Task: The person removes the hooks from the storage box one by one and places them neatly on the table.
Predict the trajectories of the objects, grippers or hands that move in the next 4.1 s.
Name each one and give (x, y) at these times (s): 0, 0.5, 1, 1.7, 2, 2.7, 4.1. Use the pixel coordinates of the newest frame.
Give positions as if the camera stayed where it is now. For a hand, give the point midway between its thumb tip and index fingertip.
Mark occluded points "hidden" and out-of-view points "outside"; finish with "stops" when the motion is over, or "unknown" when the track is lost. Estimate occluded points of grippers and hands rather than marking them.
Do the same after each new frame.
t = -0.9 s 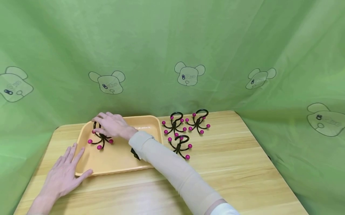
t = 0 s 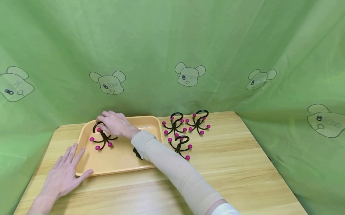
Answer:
black multi-prong hook with pink ball tips: (103, 136) (105, 135) (107, 135) (111, 132) (114, 133) (120, 142) (157, 170)
right hand: (107, 123) (110, 125) (112, 124) (117, 120) (119, 121) (127, 131) (170, 157)

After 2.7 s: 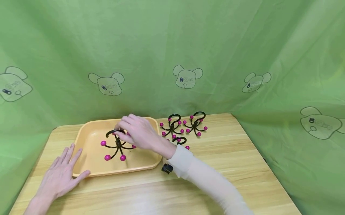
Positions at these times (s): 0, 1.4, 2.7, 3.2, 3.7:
black multi-prong hook with pink ball tips: (118, 143) (155, 170) (197, 158) (204, 150) (206, 146)
right hand: (125, 132) (167, 157) (213, 147) (220, 140) (222, 136)

